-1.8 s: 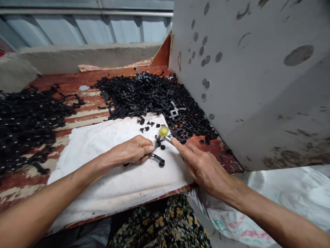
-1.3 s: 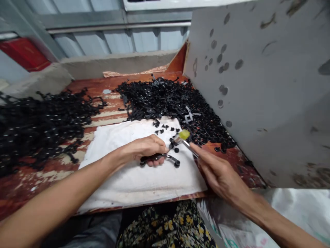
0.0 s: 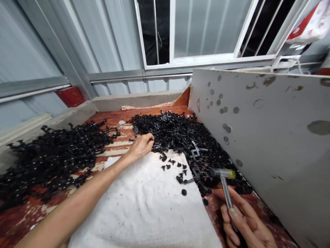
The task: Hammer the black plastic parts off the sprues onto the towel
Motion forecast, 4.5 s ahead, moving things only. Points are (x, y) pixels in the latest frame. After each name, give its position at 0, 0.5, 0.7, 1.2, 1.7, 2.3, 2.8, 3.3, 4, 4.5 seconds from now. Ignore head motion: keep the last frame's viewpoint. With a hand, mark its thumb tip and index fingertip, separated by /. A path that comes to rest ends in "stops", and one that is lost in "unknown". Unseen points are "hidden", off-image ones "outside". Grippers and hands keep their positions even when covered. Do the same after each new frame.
small mallet with yellow and black tips: hidden (234, 206) (240, 221) (225, 225) (203, 209) (217, 212) stops
black plastic linkage piece: hidden (161, 144) (183, 183) (195, 237) (180, 212) (166, 179) (165, 182) stops
left hand: (153, 142)/(155, 142) (160, 131)/(150, 137) (184, 165)/(170, 173) (188, 242)/(185, 234) (195, 219)/(183, 221) (178, 178)/(172, 182) (175, 183)/(167, 178) (173, 179)/(169, 180) stops

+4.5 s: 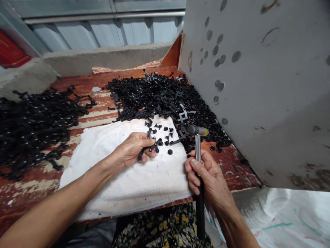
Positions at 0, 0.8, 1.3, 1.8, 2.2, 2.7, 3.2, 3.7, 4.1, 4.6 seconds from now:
small mallet with yellow and black tips: (199, 164) (198, 163) (193, 165) (183, 148) (185, 145) (179, 147) (207, 163) (207, 168) stops
black plastic linkage piece: (150, 146) (150, 146) (150, 143) (151, 144) (151, 144) (152, 144) (154, 152) stops
left hand: (160, 142)/(153, 145) (157, 142)/(154, 145) (155, 142)/(152, 142) (155, 142)/(152, 145) (154, 142)/(153, 146) (155, 143)/(154, 146) (165, 152)/(158, 150) (167, 146)/(158, 154) (166, 144)/(160, 154) (164, 146)/(156, 155)
right hand: (190, 157)/(193, 156) (190, 157)/(193, 156) (189, 161)/(182, 149) (192, 161)/(175, 136) (191, 159)/(174, 134) (190, 163)/(172, 141) (202, 158)/(193, 145) (202, 162)/(195, 151) stops

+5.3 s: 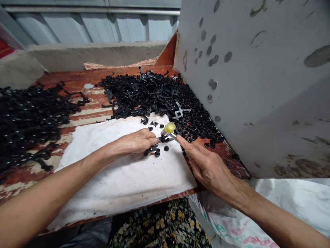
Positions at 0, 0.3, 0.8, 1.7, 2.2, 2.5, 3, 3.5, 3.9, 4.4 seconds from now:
small mallet with yellow and black tips: (183, 145) (183, 145) (186, 146) (195, 156) (194, 158) (194, 158) (194, 158) (196, 159) (198, 160) (204, 157)
black plastic linkage piece: (153, 147) (153, 148) (154, 147) (155, 143) (157, 144) (158, 144) (158, 141) (158, 144) stops
left hand: (160, 142)/(152, 150) (160, 144)/(152, 151) (161, 142)/(151, 148) (157, 141)/(153, 138) (159, 140)/(155, 135) (159, 140)/(155, 135) (159, 139)/(154, 132) (158, 141)/(155, 134) stops
right hand: (193, 155)/(177, 134) (192, 156)/(175, 134) (190, 155)/(175, 135) (189, 151)/(186, 147) (188, 155)/(183, 148) (188, 155)/(183, 148) (195, 163)/(185, 141) (198, 165)/(186, 144) (199, 165)/(190, 144) (207, 167)/(198, 141)

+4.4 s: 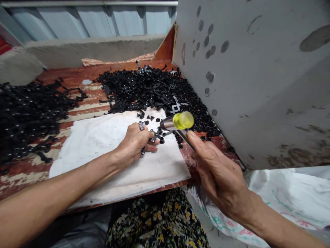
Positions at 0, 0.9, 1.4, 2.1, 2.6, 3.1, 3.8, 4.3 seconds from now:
small mallet with yellow and black tips: (193, 146) (187, 145) (188, 151) (183, 134) (176, 134) (177, 140) (177, 144) (169, 150)
black plastic linkage piece: (152, 137) (153, 138) (152, 138) (132, 148) (127, 150) (133, 143) (155, 148) (141, 148)
left hand: (153, 134)/(150, 129) (153, 134)/(149, 128) (154, 134)/(149, 130) (147, 137)/(141, 143) (143, 139)/(138, 146) (146, 131)/(140, 139) (143, 135)/(143, 135) (152, 138)/(142, 145)
right hand: (197, 157)/(186, 129) (195, 157)/(180, 131) (193, 160)/(178, 137) (184, 135)/(173, 122) (180, 137)/(166, 123) (178, 143)/(170, 127) (167, 140)/(170, 136) (162, 146)/(162, 144)

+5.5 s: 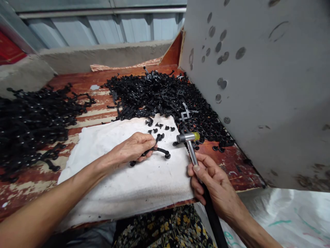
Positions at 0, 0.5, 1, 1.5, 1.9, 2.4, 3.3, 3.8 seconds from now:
small mallet with yellow and black tips: (197, 167) (190, 153) (183, 138) (177, 140) (184, 138) (197, 146) (205, 153) (210, 155)
black plastic linkage piece: (152, 149) (150, 149) (150, 149) (150, 148) (150, 149) (113, 127) hidden hidden
left hand: (161, 144)/(153, 151) (159, 146)/(149, 151) (157, 146)/(147, 153) (157, 146)/(145, 152) (157, 146)/(145, 153) (113, 123)/(109, 131) (131, 118)/(133, 112) (130, 113)/(139, 108)
right hand: (192, 162)/(189, 159) (190, 157)/(181, 136) (191, 148)/(171, 123) (189, 154)/(167, 134) (191, 152)/(170, 129) (194, 145)/(189, 129) (200, 149)/(199, 137) (207, 149)/(204, 137)

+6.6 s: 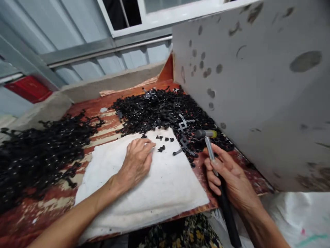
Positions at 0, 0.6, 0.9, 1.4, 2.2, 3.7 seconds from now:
small mallet with yellow and black tips: (214, 164) (215, 164) (215, 162) (216, 163) (219, 159) (221, 159)
left hand: (150, 151)/(156, 146) (154, 142)/(159, 141) (156, 135)/(158, 139) (159, 135)/(159, 138) (174, 119)/(180, 110) (182, 128)/(188, 128)
right hand: (211, 158)/(209, 145) (212, 158)/(208, 146) (212, 158)/(208, 146) (211, 158)/(209, 146) (217, 153)/(210, 143) (221, 152)/(214, 143)

